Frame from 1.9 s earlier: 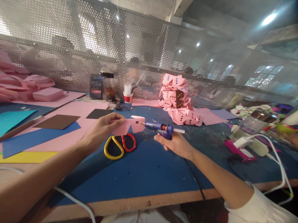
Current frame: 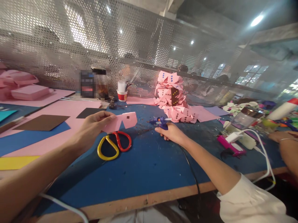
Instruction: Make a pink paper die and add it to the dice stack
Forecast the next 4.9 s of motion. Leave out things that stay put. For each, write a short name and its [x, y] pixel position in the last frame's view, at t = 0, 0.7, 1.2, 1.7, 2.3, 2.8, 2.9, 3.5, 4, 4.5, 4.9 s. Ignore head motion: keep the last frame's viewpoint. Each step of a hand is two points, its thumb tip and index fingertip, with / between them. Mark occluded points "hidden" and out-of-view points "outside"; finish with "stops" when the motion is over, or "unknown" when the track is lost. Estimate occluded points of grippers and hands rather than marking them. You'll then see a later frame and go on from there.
blue hot glue gun: [160, 123] [158, 125] [154, 130] stops
right hand: [155, 129]/[160, 133] [153, 133]/[157, 138] [150, 138]/[156, 140] [150, 139]/[158, 140] [150, 138]/[159, 140] [150, 138]/[158, 140] [150, 138]/[158, 140] [150, 138]/[158, 140] [149, 140]/[156, 141] [149, 139]/[157, 140] [150, 139]/[158, 140]

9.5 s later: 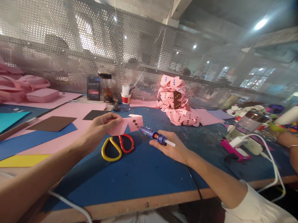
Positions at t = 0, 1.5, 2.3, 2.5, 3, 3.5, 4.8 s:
pink paper strip with dark dots: [128, 123] [127, 123] [128, 122] [128, 122] [126, 122] [121, 119] [122, 119]
blue hot glue gun: [153, 134] [154, 134] [153, 135] [153, 135] [159, 130] [163, 123] [156, 121]
left hand: [123, 119]/[122, 121] [122, 118]/[121, 122] [121, 118]/[121, 121] [122, 119]/[121, 122] [121, 118]/[120, 121] [116, 115]/[115, 117] [119, 116]/[116, 118]
right hand: [151, 143]/[160, 144] [152, 142]/[162, 144] [152, 142]/[163, 144] [152, 143]/[162, 144] [154, 138]/[161, 144] [157, 130]/[163, 139] [152, 127]/[157, 131]

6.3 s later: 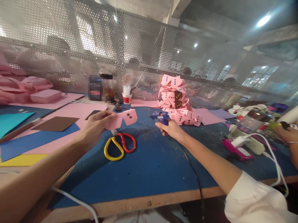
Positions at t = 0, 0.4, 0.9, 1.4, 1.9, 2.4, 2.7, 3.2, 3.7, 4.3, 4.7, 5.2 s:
pink paper strip with dark dots: [122, 118] [125, 119] [127, 121] [128, 122] [128, 122] [128, 121] [128, 122] [128, 122] [128, 121] [133, 126] [137, 131] [138, 131]
blue hot glue gun: [161, 117] [159, 127] [155, 131] [155, 131] [155, 131] [154, 131] [154, 131] [154, 131] [154, 131] [167, 119] [163, 122] [164, 121]
left hand: [119, 115]/[117, 117] [120, 116]/[119, 118] [122, 117]/[121, 120] [123, 118]/[121, 121] [123, 118]/[122, 121] [123, 118]/[122, 121] [123, 117]/[122, 120] [124, 118]/[122, 121] [123, 117]/[122, 120] [129, 121]/[127, 125] [134, 126]/[131, 129] [134, 127]/[132, 130]
right hand: [156, 123]/[161, 129] [154, 135]/[159, 141] [152, 139]/[159, 145] [152, 139]/[157, 143] [152, 139]/[156, 142] [152, 139]/[158, 143] [151, 140]/[158, 143] [152, 139]/[158, 143] [152, 139]/[158, 143] [158, 127]/[160, 131] [153, 132]/[158, 134] [154, 131]/[158, 133]

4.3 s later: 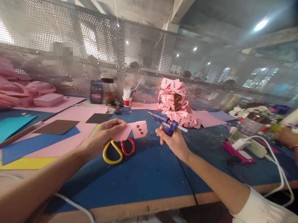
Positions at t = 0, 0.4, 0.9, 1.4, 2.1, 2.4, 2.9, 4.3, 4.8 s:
pink paper strip with dark dots: [131, 129] [136, 134] [137, 134] [140, 133] [141, 127] stops
blue hot glue gun: [165, 122] [162, 125] [163, 124] [165, 122] [168, 124] [153, 136] [151, 136] [150, 138] [150, 139]
left hand: [127, 124]/[126, 128] [132, 129]/[130, 132] [133, 130]/[130, 133] [132, 129]/[131, 132] [128, 126]/[127, 129] [127, 127]/[127, 129] [129, 128]/[128, 129] stops
right hand: [157, 130]/[159, 134] [152, 135]/[156, 137] [153, 134]/[157, 136] [155, 132]/[159, 135] [157, 131]/[161, 133] [148, 144]/[154, 146] [148, 145]/[154, 147] [146, 147]/[155, 149] [146, 147]/[157, 150]

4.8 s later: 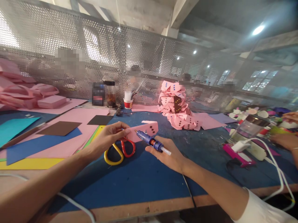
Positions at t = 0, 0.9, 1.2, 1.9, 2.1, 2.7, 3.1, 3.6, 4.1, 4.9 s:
pink paper strip with dark dots: [142, 129] [141, 129] [141, 129] [141, 129] [141, 129] [141, 128] [139, 124] [131, 117] stops
blue hot glue gun: [150, 140] [151, 141] [150, 141] [150, 141] [150, 141] [155, 135] [166, 125] [164, 126] [154, 131] [153, 132]
left hand: [131, 131]/[131, 132] [131, 130]/[131, 132] [131, 131]/[130, 132] [130, 130]/[130, 132] [130, 130]/[129, 132] [130, 129]/[130, 131] [127, 125]/[126, 128] [119, 119]/[118, 121] stops
right hand: [147, 148]/[157, 151] [147, 149]/[157, 151] [147, 150]/[157, 151] [148, 150]/[158, 151] [148, 150]/[158, 151] [150, 144]/[155, 151] [158, 130]/[160, 140] [158, 131]/[161, 138] [150, 139]/[155, 143] [148, 139]/[154, 143]

